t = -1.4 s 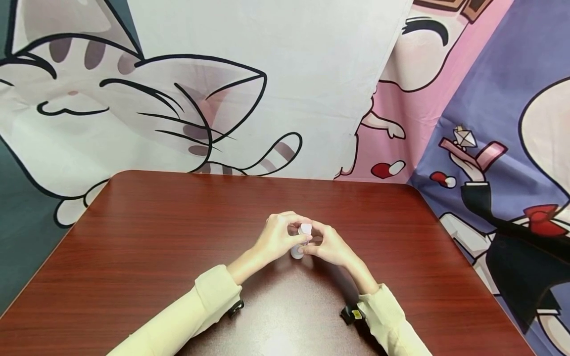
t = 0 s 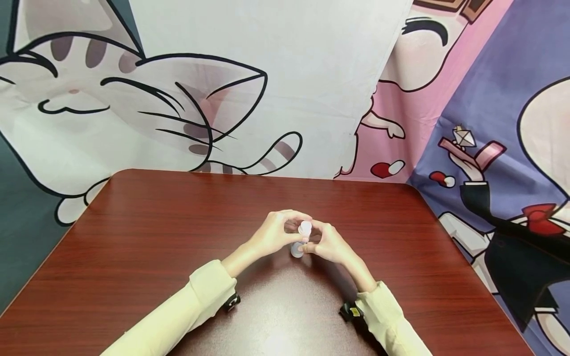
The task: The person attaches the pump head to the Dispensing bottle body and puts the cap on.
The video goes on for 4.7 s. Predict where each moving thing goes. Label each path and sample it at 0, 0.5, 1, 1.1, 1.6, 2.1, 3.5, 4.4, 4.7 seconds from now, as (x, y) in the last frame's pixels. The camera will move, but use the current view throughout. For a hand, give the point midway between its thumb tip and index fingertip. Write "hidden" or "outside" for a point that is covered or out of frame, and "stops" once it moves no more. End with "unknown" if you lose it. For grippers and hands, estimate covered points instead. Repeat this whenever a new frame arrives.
left hand: (309, 230) (299, 226) (294, 224) stops

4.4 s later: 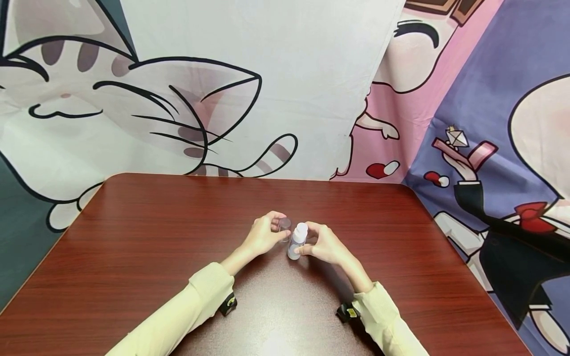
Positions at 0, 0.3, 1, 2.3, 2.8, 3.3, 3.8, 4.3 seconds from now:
clear plastic cap: (284, 224) (284, 224) (285, 222) (286, 213) (285, 209) (287, 208) (291, 206) (292, 204)
left hand: (287, 226) (287, 225) (288, 223) (290, 213) (290, 209) (292, 207) (295, 206) (296, 203)

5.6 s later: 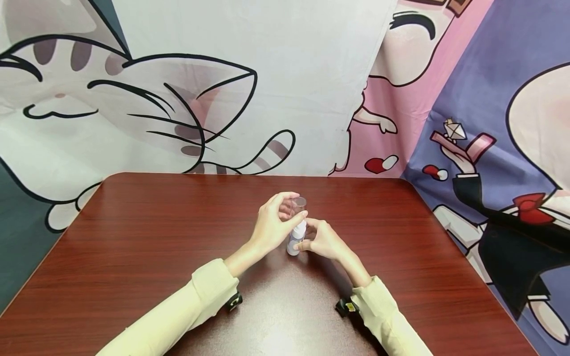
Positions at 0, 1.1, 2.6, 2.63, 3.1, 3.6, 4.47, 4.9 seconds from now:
clear plastic cap: (297, 206) (301, 214) (300, 222) stops
left hand: (302, 205) (304, 215) (303, 224) stops

